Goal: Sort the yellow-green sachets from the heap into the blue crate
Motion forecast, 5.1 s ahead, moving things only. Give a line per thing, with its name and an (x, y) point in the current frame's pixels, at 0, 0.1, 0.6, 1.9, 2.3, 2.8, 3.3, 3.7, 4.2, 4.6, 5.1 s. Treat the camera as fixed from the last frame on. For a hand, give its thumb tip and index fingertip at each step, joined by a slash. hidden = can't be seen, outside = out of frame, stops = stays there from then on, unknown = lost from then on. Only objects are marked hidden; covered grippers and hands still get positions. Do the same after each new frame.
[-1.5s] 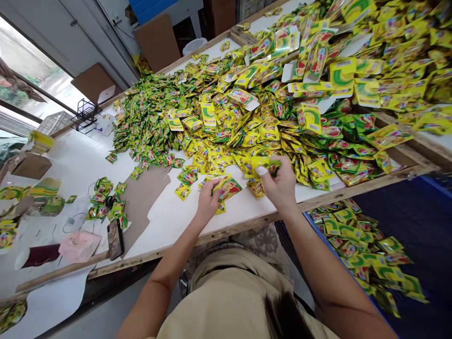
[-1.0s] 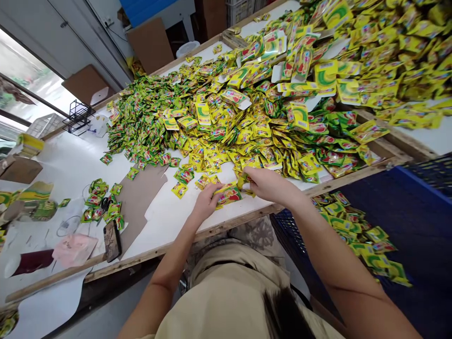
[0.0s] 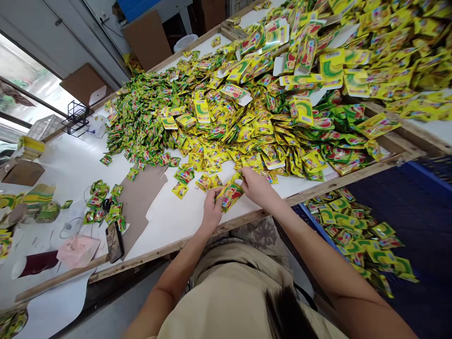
small yellow-green printed carton: (230, 196) (229, 198) (228, 202) (230, 205) stops
bunch of yellow-green sachets: (237, 178) (236, 181) (237, 186) (229, 193) (228, 197) (228, 194) (226, 195) (229, 196) hidden hidden hidden
left hand: (224, 196)/(223, 190) (223, 197)/(224, 192) (224, 199)/(226, 194) (239, 203)/(231, 195) (239, 204)/(230, 195) (238, 201)/(231, 196) (239, 203)/(232, 197) (237, 203)/(234, 195) (238, 206)/(235, 195) stops
right hand: (241, 180)/(237, 176) (241, 185)/(236, 181) (249, 191)/(237, 186) (237, 188)/(227, 187) (239, 193)/(226, 194) (239, 190)/(230, 191) (239, 193)/(232, 193) (237, 196)/(234, 198) (232, 202)/(230, 202) (237, 195)/(231, 197) (231, 193)/(235, 191)

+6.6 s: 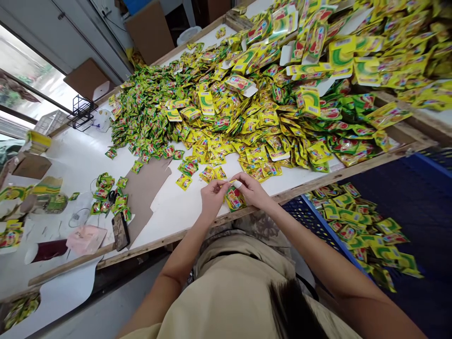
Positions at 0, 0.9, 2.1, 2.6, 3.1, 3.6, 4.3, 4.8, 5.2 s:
bunch of yellow-green sachets: hidden hidden (188, 168) (189, 166) (214, 175) (215, 176) (223, 180) (223, 174) (229, 183)
left hand: (230, 185)/(229, 185) (231, 187)/(229, 187) (197, 179)/(195, 175) (192, 169)/(188, 169) (209, 172)/(212, 172) (220, 177)/(216, 172) (233, 182)/(232, 177) (221, 175)/(222, 172) (225, 183)/(228, 189)
right hand: (234, 183)/(232, 183) (236, 179)/(234, 183) (315, 186)/(315, 183) (222, 174)/(217, 165) (219, 179)/(222, 174) (221, 184)/(225, 179) (232, 183)/(233, 182) (225, 176)/(229, 176) (228, 175)/(233, 178)

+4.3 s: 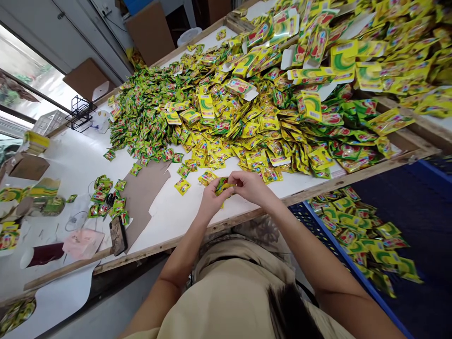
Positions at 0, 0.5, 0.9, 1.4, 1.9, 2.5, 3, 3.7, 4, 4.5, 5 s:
small yellow-green printed carton: (190, 116) (190, 116) (190, 116) (190, 116) (190, 116) (190, 116) (191, 130) (214, 180) (221, 186) (223, 181) (230, 186)
bunch of yellow-green sachets: (223, 186) (223, 180) (229, 189) (230, 187) (229, 184) (241, 181) (243, 177) (243, 177) (247, 169) stops
left hand: (233, 188)/(232, 182) (220, 180)/(222, 178) (225, 189)/(228, 195) (237, 196)/(226, 186) (229, 187)/(220, 185) (202, 128)/(200, 123) (194, 137)/(190, 128) (209, 183)/(201, 170) (216, 188)/(211, 175) (218, 184)/(208, 177) (234, 195)/(227, 183)
right hand: (232, 188)/(233, 187) (225, 182)/(229, 181) (228, 180)/(233, 183) (238, 177)/(241, 187) (237, 173)/(241, 182) (237, 182)/(241, 179) (239, 176)/(243, 174) (240, 179)/(249, 176) (242, 172)/(252, 170) (239, 170)/(252, 173) (242, 173)/(245, 172)

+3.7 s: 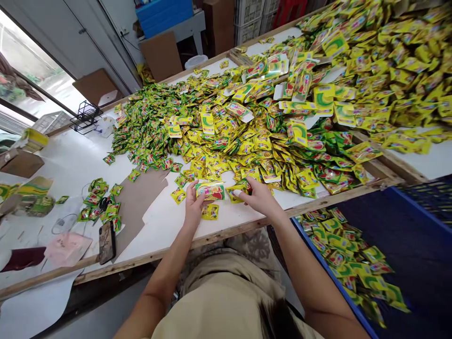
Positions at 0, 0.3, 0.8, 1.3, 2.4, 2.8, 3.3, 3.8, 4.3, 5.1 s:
small yellow-green printed carton: (210, 191) (217, 198) (219, 192) (225, 198) (227, 213) (228, 212) stops
bunch of yellow-green sachets: (238, 190) (242, 183) (241, 183) (240, 184) (227, 198) (228, 196) (229, 199) (230, 205) hidden hidden
left hand: (206, 193)/(199, 181) (212, 199)/(208, 186) (214, 195)/(206, 188) (228, 207)/(223, 195) (240, 215)/(239, 205) (241, 212)/(240, 204) (242, 214)/(240, 206) (244, 215)/(240, 209) (242, 214)/(240, 208) (225, 195)/(232, 194)
right hand: (235, 192)/(243, 190) (237, 186)/(247, 185) (235, 183)/(246, 188) (237, 186)/(240, 186) (240, 196)/(227, 193) (243, 192)/(233, 191) (243, 196)/(237, 197) (242, 203)/(235, 206) (241, 203)/(233, 205) (234, 201)/(235, 196)

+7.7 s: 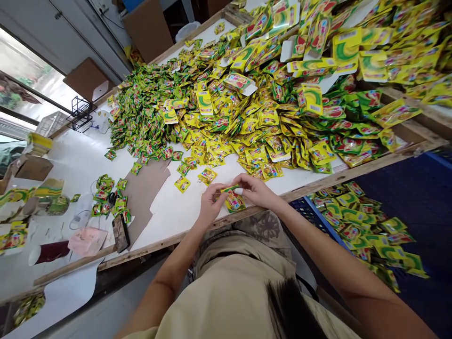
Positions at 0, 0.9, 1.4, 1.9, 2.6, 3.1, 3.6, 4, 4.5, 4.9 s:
small yellow-green printed carton: (170, 117) (170, 117) (170, 117) (170, 117) (170, 117) (170, 117) (170, 117) (170, 117) (191, 133) (233, 201)
bunch of green and yellow sachets: hidden hidden (212, 179) (216, 180) (218, 186) (223, 186) (225, 189) (230, 191) (238, 179) (246, 180)
right hand: (238, 189)/(235, 186) (216, 198)/(210, 193) (216, 179)/(225, 178) (221, 181)/(228, 182) (226, 182)/(229, 184) (220, 189)/(227, 185) (226, 196)/(229, 190) (231, 194)/(235, 192) (234, 182)/(240, 179) (242, 178)/(247, 174)

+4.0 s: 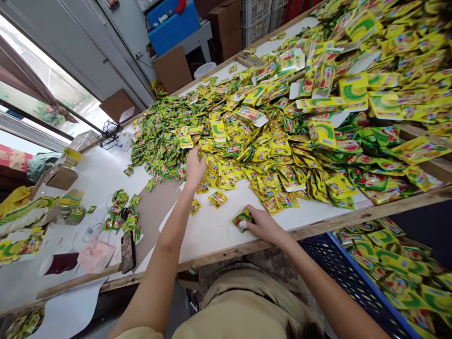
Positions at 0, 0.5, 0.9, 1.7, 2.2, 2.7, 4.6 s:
small yellow-green printed carton: (186, 141) (206, 159) (246, 230) (253, 224) (245, 225) (244, 228) (237, 231)
bunch of green and yellow sachets: (243, 218) (251, 207) (260, 209) (257, 205) (247, 206) (243, 213) hidden
left hand: (205, 159)/(203, 149) (201, 160)/(203, 152) (246, 214)/(237, 195) (260, 227)/(258, 217) (259, 229)/(254, 220) (258, 230)/(254, 218) (234, 222)/(242, 215)
right hand: (244, 222)/(248, 220) (247, 209)/(253, 206) (255, 207)/(261, 203) (263, 209)/(256, 207) (254, 207)/(250, 207) (248, 212)/(248, 211) (239, 220)/(225, 213)

